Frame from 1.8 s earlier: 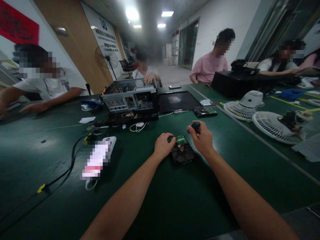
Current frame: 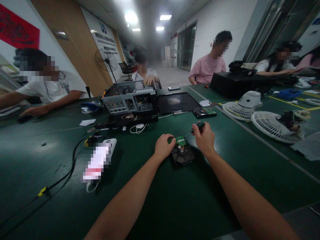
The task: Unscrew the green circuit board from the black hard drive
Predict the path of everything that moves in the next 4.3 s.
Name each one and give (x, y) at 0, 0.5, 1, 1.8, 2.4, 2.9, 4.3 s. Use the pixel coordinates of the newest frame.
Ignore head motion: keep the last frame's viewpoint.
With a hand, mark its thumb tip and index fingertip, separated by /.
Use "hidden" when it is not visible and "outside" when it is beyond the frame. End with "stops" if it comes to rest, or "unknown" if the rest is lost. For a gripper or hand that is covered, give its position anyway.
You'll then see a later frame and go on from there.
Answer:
black hard drive with green circuit board: (182, 151) (182, 150) (183, 152) (182, 150) (179, 147) (175, 140) (176, 140)
green and black screwdriver: (196, 129) (195, 127) (188, 127) (179, 127) (175, 126) (167, 125) (166, 124)
left hand: (174, 139)/(174, 137) (174, 139)/(174, 137) (174, 140)/(171, 139) (184, 122)/(185, 120) (180, 121)/(181, 119) (168, 118)/(172, 115) (167, 117)/(171, 115)
right hand: (194, 124)/(198, 123) (192, 126)/(198, 120) (186, 129)/(189, 115) (183, 131)/(188, 123) (175, 159)/(173, 143) (176, 150)/(166, 138) (173, 151)/(167, 143)

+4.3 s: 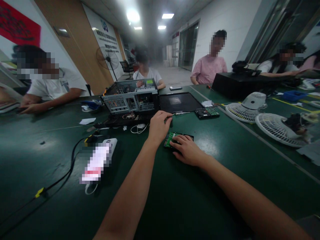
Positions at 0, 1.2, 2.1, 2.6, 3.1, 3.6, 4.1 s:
right hand: (175, 153)/(169, 144) (170, 148)/(174, 146) (177, 151)/(170, 143) (179, 150)/(170, 143) stops

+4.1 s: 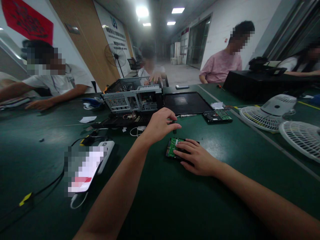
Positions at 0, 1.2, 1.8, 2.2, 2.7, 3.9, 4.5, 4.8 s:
left hand: (179, 125)/(177, 121) (178, 120)/(181, 116) (178, 120)/(179, 117) (175, 119)/(176, 116) (177, 120)/(177, 118) (175, 117)/(174, 117) (178, 120)/(175, 117) (174, 118)/(174, 116)
right hand: (184, 162)/(173, 152) (184, 161)/(173, 152) (184, 161)/(173, 152) (185, 159)/(174, 150) (185, 158)/(174, 150) (187, 155)/(175, 148) stops

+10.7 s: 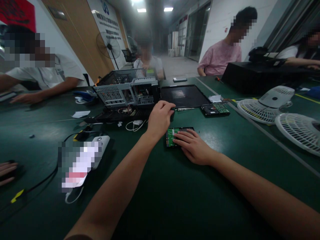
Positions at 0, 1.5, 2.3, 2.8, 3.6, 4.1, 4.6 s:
left hand: (171, 111)/(176, 107) (170, 112)/(176, 106) (172, 111)/(173, 108) (177, 114)/(173, 109) (176, 112)/(174, 110) (172, 110)/(172, 108) (172, 111)/(173, 107)

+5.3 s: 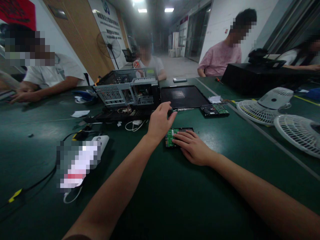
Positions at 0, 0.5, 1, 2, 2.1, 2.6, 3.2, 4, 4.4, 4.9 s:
left hand: (174, 113)/(173, 106) (172, 111)/(171, 108) (171, 111)/(167, 110) (172, 111)/(175, 107) (173, 111)/(174, 107) (172, 111)/(171, 110) (172, 111)/(173, 108) (174, 112)/(173, 110) stops

